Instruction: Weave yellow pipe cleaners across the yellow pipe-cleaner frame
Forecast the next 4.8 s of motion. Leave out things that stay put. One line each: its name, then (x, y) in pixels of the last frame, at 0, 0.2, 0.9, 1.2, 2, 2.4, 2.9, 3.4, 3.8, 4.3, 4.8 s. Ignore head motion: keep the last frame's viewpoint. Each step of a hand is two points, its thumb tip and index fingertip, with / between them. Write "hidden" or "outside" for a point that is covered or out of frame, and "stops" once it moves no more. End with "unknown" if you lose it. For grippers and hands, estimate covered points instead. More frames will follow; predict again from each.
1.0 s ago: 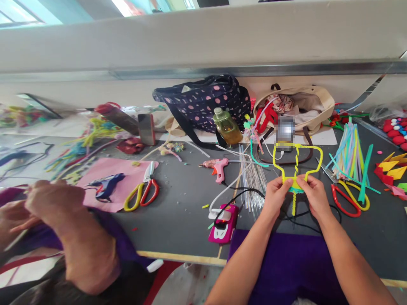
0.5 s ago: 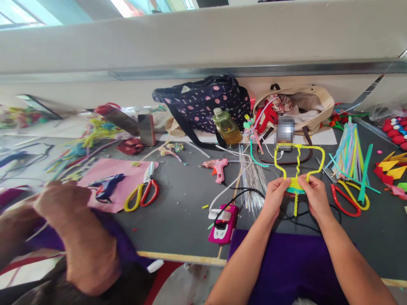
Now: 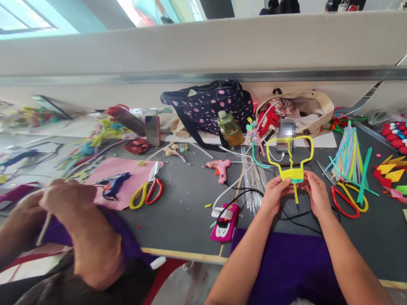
yellow pipe-cleaner frame with woven teal base: (291, 164) (281, 159) (281, 159) (284, 158) (283, 159) (289, 162) (294, 175) (287, 165) (291, 165) stops
teal pipe cleaner: hidden hidden hidden hidden hidden hidden hidden hidden hidden (348, 170) (339, 199)
left hand: (292, 179)/(294, 176) (285, 175)/(287, 172) (268, 166)/(285, 168) (271, 168)/(285, 168) (280, 174)/(286, 169) (284, 177)/(290, 174) (293, 182)/(297, 182) (291, 172)/(290, 172) (293, 172)/(293, 171) stops
right hand: (307, 174)/(300, 174) (298, 178)/(294, 180) (288, 189)/(289, 190) (287, 190)/(288, 190) (295, 182)/(293, 181) (305, 177)/(301, 176) (301, 182)/(300, 178) (309, 174)/(305, 172) (352, 172)/(349, 173) (339, 170)/(336, 172) (314, 180)/(311, 185)

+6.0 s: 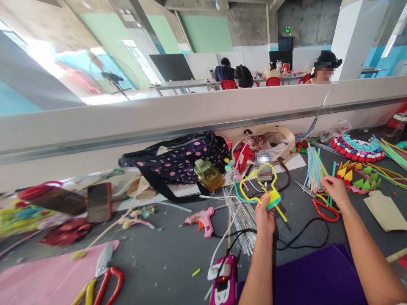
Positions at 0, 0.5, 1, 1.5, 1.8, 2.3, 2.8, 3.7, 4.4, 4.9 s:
yellow pipe-cleaner frame with woven teal base: (264, 189) (268, 189) (268, 190) (272, 191) (273, 190) (280, 191) (280, 191) (279, 188) (281, 186) (280, 185)
yellow pipe cleaner: hidden hidden (321, 173) (309, 181) (305, 182) (293, 178) (292, 182) (288, 189) (288, 182) (287, 186)
left hand: (270, 196)/(270, 193) (273, 197)/(274, 195) (273, 197)/(274, 195) (275, 197)/(277, 194) (279, 196)/(277, 191) (283, 198)/(281, 192) (280, 197)/(281, 192) (275, 195)/(277, 190) (285, 200)/(285, 195) (278, 195)/(282, 194)
right hand: (322, 181)/(320, 184) (325, 173)/(324, 175) (322, 176)/(325, 182) (298, 186)/(299, 184) (297, 186)/(298, 184) (288, 191)/(290, 195) stops

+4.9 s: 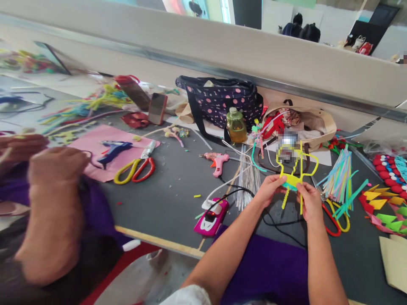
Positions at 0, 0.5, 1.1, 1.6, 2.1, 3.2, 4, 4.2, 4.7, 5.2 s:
yellow pipe-cleaner frame with woven teal base: (294, 171) (287, 172) (285, 172) (286, 172) (288, 174) (291, 177) stops
yellow pipe cleaner: (301, 176) (296, 180) (328, 178) (343, 195) (345, 192) stops
left hand: (288, 180)/(292, 181) (288, 179)/(290, 181) (287, 180)/(287, 174) (283, 174)/(288, 175) (282, 171)/(291, 176) (285, 180)/(294, 179) (286, 182)/(293, 179) (285, 183)/(293, 179) (288, 183)/(292, 177) (289, 186)/(294, 178)
right hand: (297, 183)/(297, 186) (292, 186)/(293, 187) (309, 181)/(308, 182) (310, 183)/(311, 180) (313, 182)/(314, 181) (315, 181)/(315, 181) (312, 181)/(313, 181) (313, 181)/(314, 181) (316, 181)/(316, 181) (312, 181)/(313, 181)

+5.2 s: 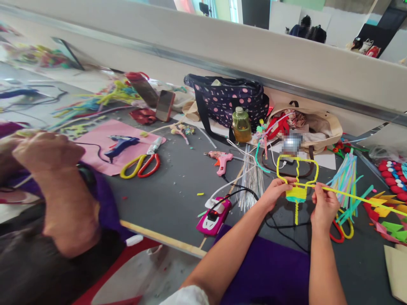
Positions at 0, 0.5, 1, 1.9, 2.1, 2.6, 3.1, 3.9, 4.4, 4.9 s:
yellow pipe cleaner: (353, 197) (353, 194) (354, 191) (344, 188) (350, 201) (352, 203) (354, 207) (340, 200) (350, 207) (349, 203)
left hand: (294, 188)/(298, 181) (298, 192)/(299, 183) (298, 191)/(295, 187) (296, 186)/(291, 186) (295, 185)/(289, 185) stops
right hand: (317, 185)/(318, 185) (315, 185)/(315, 184) (314, 185)/(317, 185) (311, 186)/(315, 188) (310, 186)/(313, 188) (310, 186)/(313, 188) (310, 186)/(313, 188) (308, 187)/(309, 187) (306, 187)/(306, 186) (307, 186)/(306, 185)

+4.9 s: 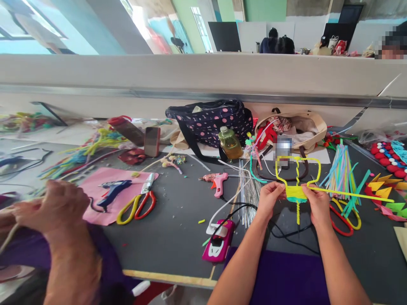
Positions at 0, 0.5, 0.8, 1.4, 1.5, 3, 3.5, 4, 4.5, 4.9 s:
left hand: (286, 185)/(285, 190) (289, 188)/(286, 188) (290, 189)/(286, 186) (288, 188)/(284, 189) (288, 188)/(284, 189) (288, 187)/(285, 188) (288, 188)/(284, 189) (288, 188)/(283, 190) (290, 190)/(284, 188) (292, 191)/(287, 187)

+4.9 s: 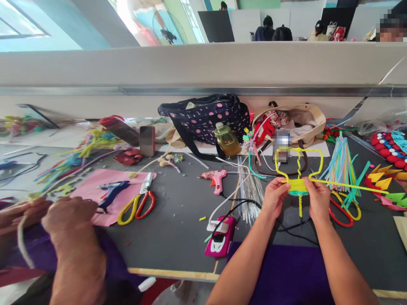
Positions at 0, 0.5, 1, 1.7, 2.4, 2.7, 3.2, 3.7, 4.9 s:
yellow pipe cleaner: (345, 185) (342, 184) (337, 181) (343, 184) (346, 186) (348, 187) (344, 186) (346, 186) (351, 196)
right hand: (306, 179)/(303, 178) (303, 180)/(301, 179) (303, 181)/(301, 180) (301, 182)/(302, 183) (303, 182)/(303, 182) (302, 182)/(302, 183) (301, 183)/(301, 183) (301, 184)/(301, 183) (297, 186)/(296, 188)

